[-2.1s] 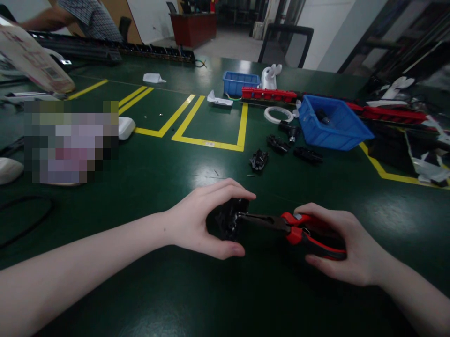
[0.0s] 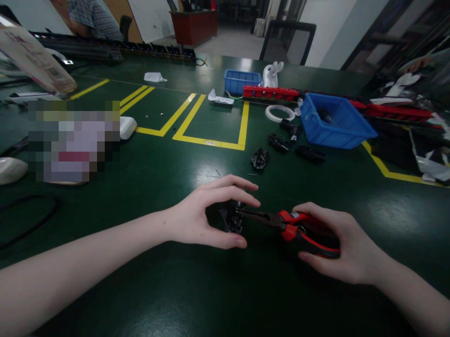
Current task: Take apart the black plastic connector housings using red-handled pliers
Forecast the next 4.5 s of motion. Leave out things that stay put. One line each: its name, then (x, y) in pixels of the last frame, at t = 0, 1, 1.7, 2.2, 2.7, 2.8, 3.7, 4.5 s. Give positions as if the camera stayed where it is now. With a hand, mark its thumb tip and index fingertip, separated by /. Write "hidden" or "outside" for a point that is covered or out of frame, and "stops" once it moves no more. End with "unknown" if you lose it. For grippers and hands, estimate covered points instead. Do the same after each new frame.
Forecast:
black plastic connector housing: (231, 217) (233, 214) (235, 209) (229, 218) (229, 217) (228, 216) (229, 219) (227, 227)
left hand: (246, 248)/(262, 210) (246, 240)/(260, 216) (245, 241)/(256, 183) (245, 252)/(244, 185) (243, 243)/(229, 203) (242, 242)/(230, 202) (241, 249)/(236, 206) (235, 258)/(247, 201)

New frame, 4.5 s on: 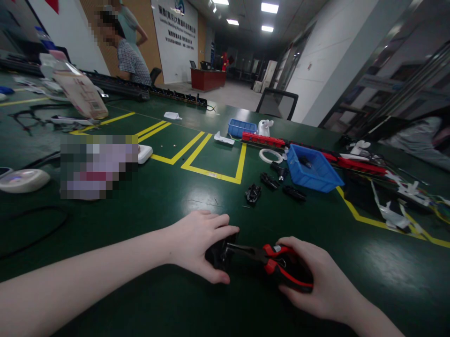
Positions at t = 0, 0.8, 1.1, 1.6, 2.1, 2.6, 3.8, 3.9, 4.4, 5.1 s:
black plastic connector housing: (221, 255) (223, 244) (225, 241) (227, 250) (227, 251) (227, 250) (230, 248) stops
red-handled needle-nose pliers: (269, 257) (288, 251) (277, 255) (275, 256) (273, 258) (271, 257) stops
left hand: (226, 287)/(240, 231) (220, 266)/(240, 220) (225, 260)/(234, 233) (227, 264)/(243, 236) (228, 266)/(242, 238) (229, 265)/(240, 239) (232, 270)/(226, 246) stops
right hand: (285, 282)/(275, 247) (291, 262)/(285, 237) (276, 267)/(277, 239) (277, 268)/(274, 238) (274, 270)/(271, 240) (273, 272)/(270, 244) (273, 273)/(272, 249) stops

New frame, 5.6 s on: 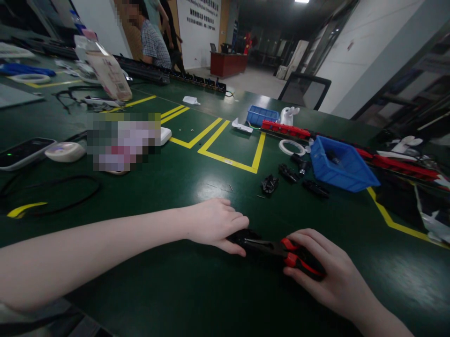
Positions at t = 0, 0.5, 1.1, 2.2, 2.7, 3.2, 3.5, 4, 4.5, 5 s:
black plastic connector housing: (243, 237) (242, 236) (240, 237) (240, 233) (243, 222) (254, 217) (253, 217) (251, 229) (245, 228) (245, 231)
red-handled needle-nose pliers: (288, 253) (284, 252) (287, 252) (284, 252) (284, 244) (290, 242) (293, 243) (291, 248) (296, 245) (295, 244)
left hand: (243, 257)/(238, 233) (242, 256)/(236, 232) (242, 258)/(234, 234) (243, 253)/(234, 231) (247, 237)/(235, 219) (252, 217)/(258, 217) (245, 222)/(258, 211) (243, 261)/(266, 205) (250, 262)/(258, 213) (249, 262)/(264, 207)
right hand: (287, 265)/(285, 241) (284, 266)/(284, 242) (285, 263)/(286, 239) (282, 267)/(285, 241) (282, 260)/(287, 236) (287, 256)/(293, 233) (290, 255)/(296, 231) (289, 260)/(293, 235) (294, 256)/(298, 228) (292, 256)/(294, 230)

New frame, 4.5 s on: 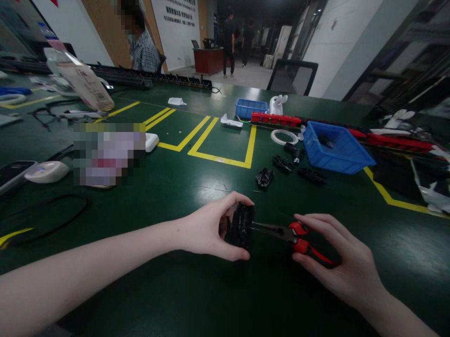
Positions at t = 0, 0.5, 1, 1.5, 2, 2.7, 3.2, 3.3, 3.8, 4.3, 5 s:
red-handled needle-nose pliers: (296, 237) (294, 237) (292, 239) stops
left hand: (248, 262)/(253, 209) (248, 262)/(259, 202) (248, 267)/(261, 214) (248, 262)/(261, 211) (246, 268)/(259, 213) (248, 263)/(258, 211) (247, 260)/(258, 208) (247, 259)/(258, 208) (251, 264)/(258, 214) stops
right hand: (295, 248)/(295, 219) (293, 248)/(292, 222) (291, 252)/(289, 226) (290, 253)/(288, 230) (290, 256)/(289, 230) (288, 258)/(288, 231) (288, 256)/(288, 230) (288, 255)/(288, 230) (287, 256)/(287, 232) (289, 253)/(287, 231) (290, 253)/(288, 232)

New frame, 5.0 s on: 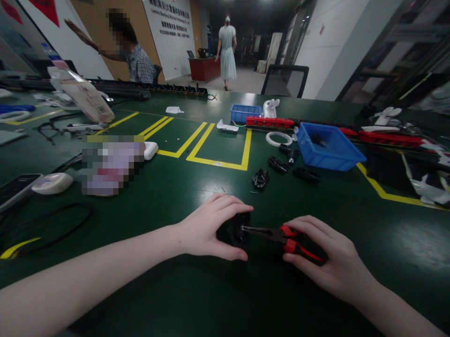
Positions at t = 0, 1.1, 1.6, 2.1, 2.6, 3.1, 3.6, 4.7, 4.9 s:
black plastic connector housing: (238, 230) (237, 231) (236, 229) (234, 235) (236, 236) (236, 235) (236, 234) (221, 208) (222, 209)
red-handled needle-nose pliers: (287, 239) (285, 238) (284, 237) (285, 241) (285, 241) (284, 239) (283, 238) (280, 217) (259, 196)
left hand: (249, 263)/(255, 211) (248, 260)/(257, 209) (247, 260)/(256, 208) (246, 265)/(257, 218) (244, 271)/(257, 214) (247, 275)/(256, 212) (246, 270)/(257, 211) (237, 227)/(239, 186) (236, 229)/(237, 192)

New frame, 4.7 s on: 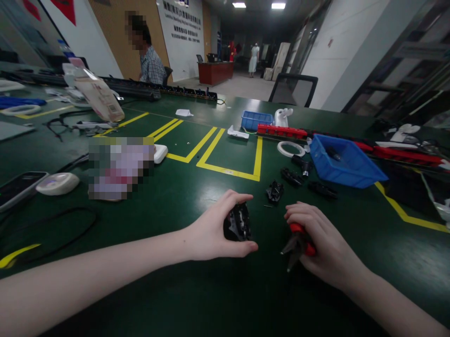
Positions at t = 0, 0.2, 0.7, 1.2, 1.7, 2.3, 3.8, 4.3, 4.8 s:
black plastic connector housing: (238, 224) (238, 225) (236, 228) (236, 228) (236, 230) (237, 229) (236, 237) (232, 245) (230, 244)
red-handled needle-nose pliers: (301, 238) (277, 212) (275, 221) (274, 223) (274, 226) (274, 226) (273, 229) (271, 235) (270, 236)
left hand: (256, 248)/(257, 200) (254, 250)/(254, 206) (250, 252)/(252, 209) (250, 254)/(252, 211) (251, 257)/(254, 211) (249, 252)/(254, 208) (252, 266)/(256, 215) (250, 286)/(254, 230) (247, 285)/(252, 236)
right hand: (296, 236)/(284, 223) (276, 212)/(266, 204) (267, 219)/(266, 216) (267, 221)/(266, 219) (269, 223)/(269, 224) (270, 224)/(270, 224) (270, 227)/(269, 228) (267, 230)/(265, 230) (266, 231)/(265, 232)

